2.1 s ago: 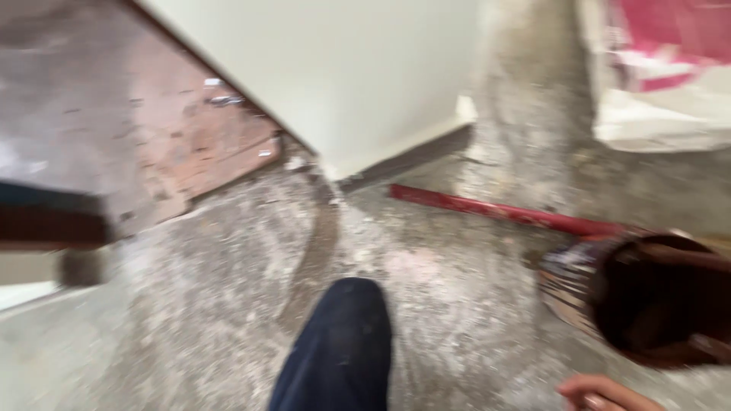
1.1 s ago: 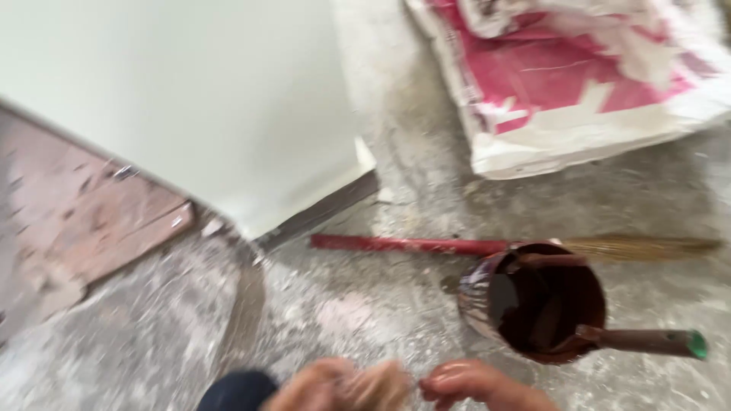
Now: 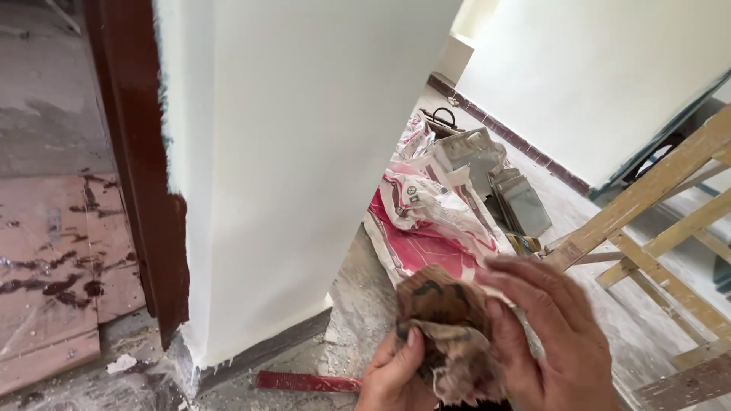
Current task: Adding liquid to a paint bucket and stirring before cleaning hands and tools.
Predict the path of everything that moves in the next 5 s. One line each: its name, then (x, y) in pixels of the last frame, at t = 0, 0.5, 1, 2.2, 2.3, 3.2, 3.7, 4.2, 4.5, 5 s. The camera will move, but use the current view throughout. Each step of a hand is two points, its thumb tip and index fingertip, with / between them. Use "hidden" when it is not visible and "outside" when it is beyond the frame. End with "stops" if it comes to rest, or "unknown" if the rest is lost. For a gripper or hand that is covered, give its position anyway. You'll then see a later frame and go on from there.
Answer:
stained cloth rag: (448, 333) (447, 335) (464, 344) hidden hidden (419, 338) (418, 366) (413, 375) (406, 383) (463, 355)
right hand: (494, 294)/(491, 265) (451, 333)/(463, 307) (515, 328)/(514, 299) (624, 242)/(552, 191) (613, 257)/(538, 201) (481, 358)/(468, 296) (466, 389)/(431, 336) (511, 317)/(399, 323) (502, 379)/(422, 301) (490, 310)/(470, 264)

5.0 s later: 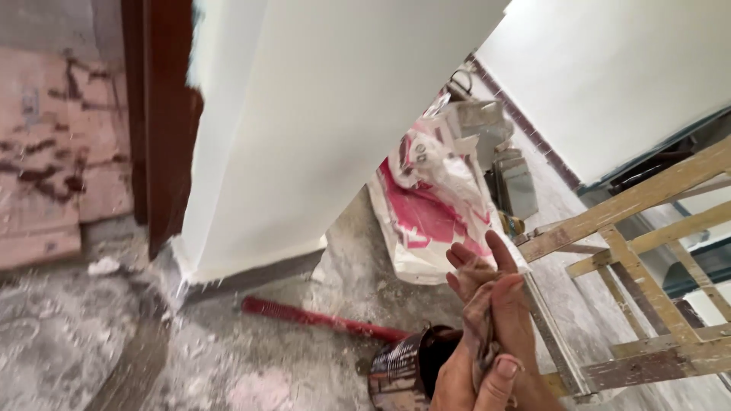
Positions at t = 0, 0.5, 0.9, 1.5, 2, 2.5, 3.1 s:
stained cloth rag: (480, 320) (457, 332) (424, 287) (432, 322) (514, 321) (515, 357) (463, 355)
left hand: (507, 353)/(496, 290) (442, 329)/(439, 308) (373, 267)/(412, 257) (377, 278)/(406, 299) (509, 374)/(515, 315) (515, 372)/(519, 332) (450, 325)/(458, 293)
right hand: (519, 281)/(491, 236) (474, 286)/(513, 238) (462, 317)/(426, 274) (438, 366)/(411, 303) (599, 283)/(504, 227) (584, 286)/(547, 238) (469, 296)/(490, 249)

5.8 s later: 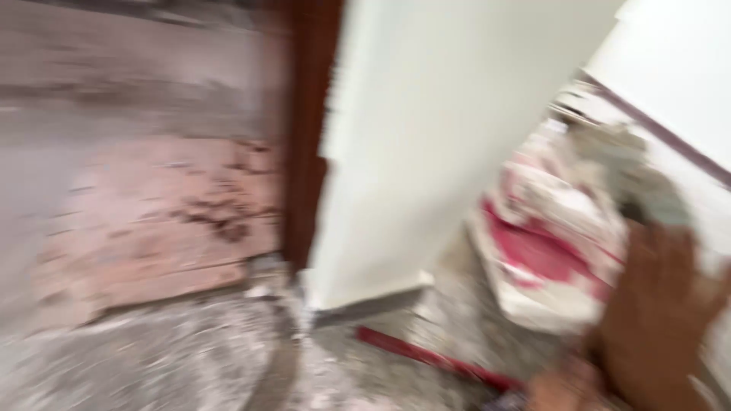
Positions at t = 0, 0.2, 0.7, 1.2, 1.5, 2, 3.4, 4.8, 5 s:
stained cloth rag: hidden (556, 398) (576, 395) (562, 378) (604, 378) (567, 357) (464, 364) outside outside
brown-handled paintbrush: hidden hidden hidden hidden hidden hidden (620, 373) outside outside
right hand: (553, 317)/(566, 283) (580, 301)/(599, 266) (562, 330)/(571, 275) (640, 313)/(651, 246) (567, 329)/(570, 281) (574, 361)/(560, 300) outside/(512, 400) outside outside

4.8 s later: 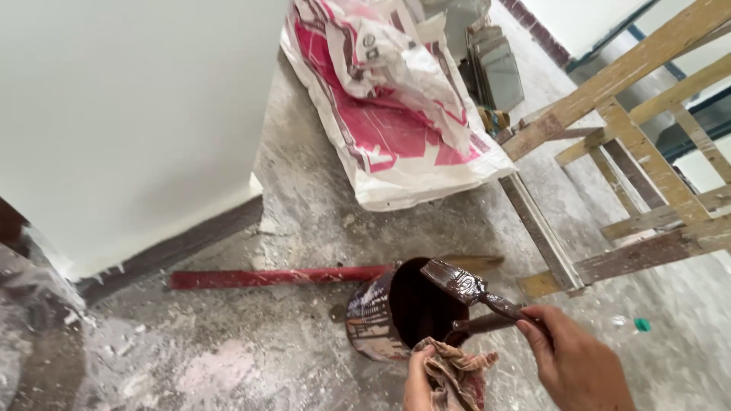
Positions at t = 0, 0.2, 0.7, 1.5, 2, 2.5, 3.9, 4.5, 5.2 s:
stained cloth rag: (457, 371) (457, 371) (489, 371) (486, 363) (483, 361) (497, 356) outside (455, 367) (438, 359)
brown-handled paintbrush: (477, 293) (486, 306) (468, 309) (474, 297) (469, 286) (460, 286) (486, 311) (471, 311) (455, 304)
green-tipped paintbrush: (480, 325) (480, 325) (480, 325) (480, 325) (480, 325) (480, 325) (480, 325) (480, 325) (488, 310)
left hand: (419, 344)/(436, 342) (421, 346)/(443, 341) (442, 326)/(475, 318) (483, 324)/(500, 322) (484, 325)/(498, 319) (485, 325)/(495, 329) (484, 357)/(492, 387) (472, 325)/(470, 301) (452, 315)/(452, 292)
right hand: (519, 325)/(529, 316) (522, 342)/(531, 329) (526, 347)/(517, 341) (520, 362)/(511, 353) (515, 354)/(497, 337) (516, 356)/(510, 339) (501, 329)/(495, 312) (499, 335)/(505, 294) (493, 311)/(511, 308)

